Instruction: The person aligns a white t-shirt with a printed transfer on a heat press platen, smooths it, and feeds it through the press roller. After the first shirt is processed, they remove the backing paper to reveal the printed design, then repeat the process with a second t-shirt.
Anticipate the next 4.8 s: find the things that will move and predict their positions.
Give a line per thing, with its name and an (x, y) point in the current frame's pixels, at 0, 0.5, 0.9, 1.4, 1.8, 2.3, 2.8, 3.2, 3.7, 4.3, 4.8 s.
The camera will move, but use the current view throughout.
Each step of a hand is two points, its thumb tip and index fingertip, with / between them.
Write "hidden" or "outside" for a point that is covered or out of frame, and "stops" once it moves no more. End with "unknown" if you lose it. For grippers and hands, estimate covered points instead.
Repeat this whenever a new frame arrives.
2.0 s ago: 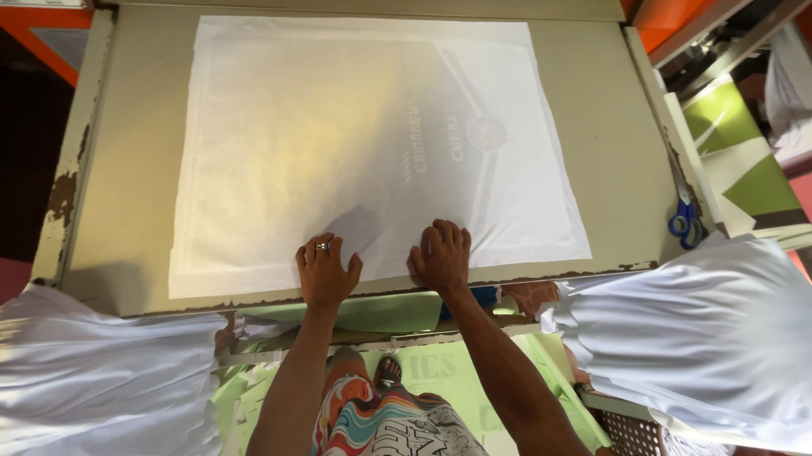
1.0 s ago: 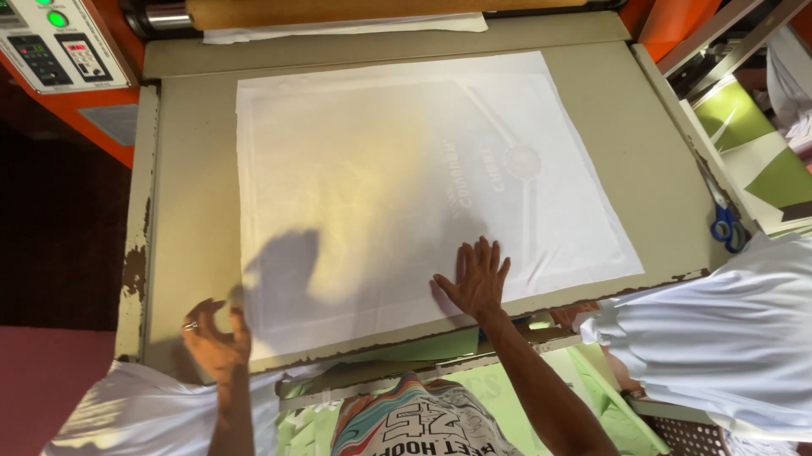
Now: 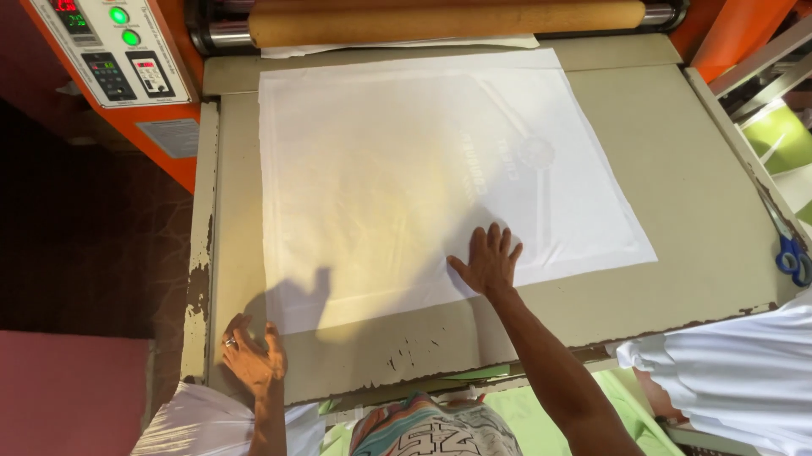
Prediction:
white fabric panel over faint printed transfer: (438, 180) (431, 165) stops
right hand: (451, 257)/(479, 234) (440, 242)/(470, 225) (440, 241)/(468, 223) stops

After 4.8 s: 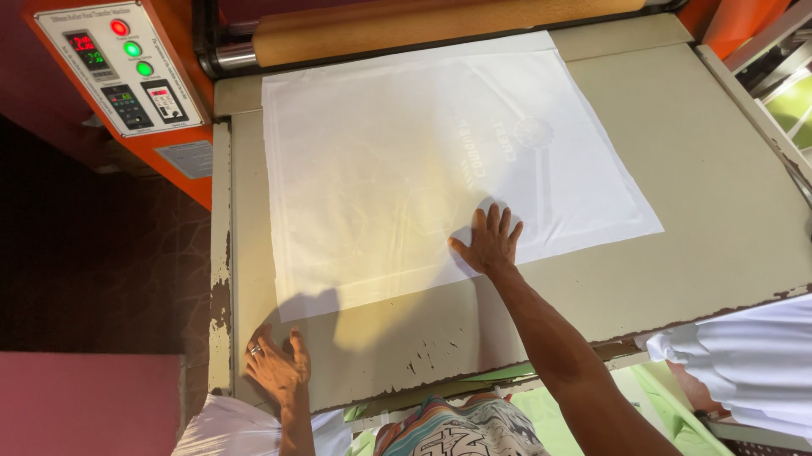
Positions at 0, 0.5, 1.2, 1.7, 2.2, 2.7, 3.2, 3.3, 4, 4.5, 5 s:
white fabric panel over faint printed transfer: (440, 168) (439, 168) (441, 164) (441, 161) (441, 160) (441, 159) (441, 158) (442, 157) stops
right hand: (451, 241)/(480, 219) (448, 238)/(477, 214) (447, 233)/(475, 208) (447, 230)/(475, 205) (446, 227)/(475, 201) (446, 225)/(475, 199) (445, 223)/(474, 197) (445, 222)/(474, 195) (444, 220)/(473, 194) (443, 219)/(473, 193) (445, 246)/(471, 213)

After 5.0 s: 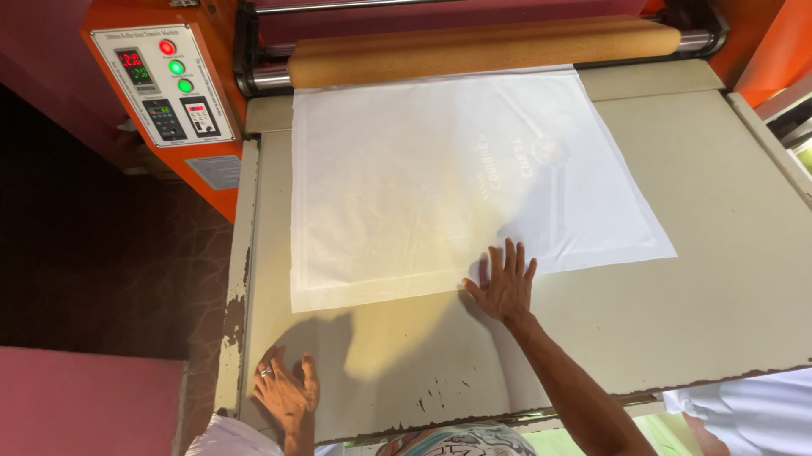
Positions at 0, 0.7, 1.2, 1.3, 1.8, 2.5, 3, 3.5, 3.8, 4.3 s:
left hand: (307, 354)/(279, 347) (307, 354)/(280, 347) (307, 354)/(280, 346) (306, 353)/(280, 346) (307, 353)/(281, 347) (310, 355)/(282, 348) (309, 356)/(282, 347) (362, 336)/(324, 324) (526, 356)/(488, 332) (536, 357)/(503, 329)
right hand: (464, 279)/(492, 247) (463, 270)/(485, 245) (463, 269)/(485, 244) (463, 268)/(484, 244) (463, 267)/(485, 241) (449, 318)/(465, 288) (448, 319)/(465, 289) (493, 393)/(493, 357) (652, 377)/(654, 350) (656, 406)/(659, 383)

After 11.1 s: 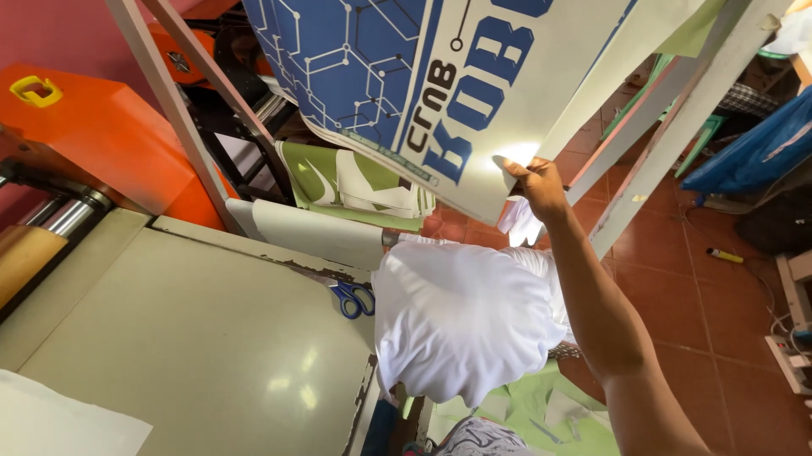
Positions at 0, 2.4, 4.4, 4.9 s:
blue Robotics Club transfer sheet: (425, 82) outside outside outside
right hand: (504, 161)/(508, 168) outside outside outside

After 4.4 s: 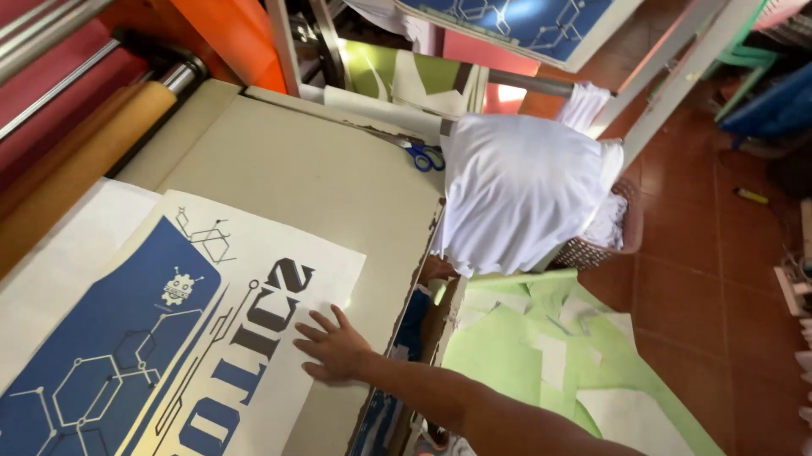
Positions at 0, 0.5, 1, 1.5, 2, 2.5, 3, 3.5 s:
blue Robotics Club transfer sheet: (159, 355) (215, 298) (297, 237) (304, 263) (325, 236) stops
plain white fabric panel: (520, 187) (520, 187) (520, 187) (497, 188) (506, 171) (521, 174) (509, 173) (453, 319)
right hand: (301, 369)/(292, 343) (399, 261)/(393, 255) (536, 131)/(540, 115) (458, 121)/(459, 128) (542, 121)/(536, 106) (543, 97)/(544, 94) (556, 118)/(539, 111) (445, 163)/(438, 151)

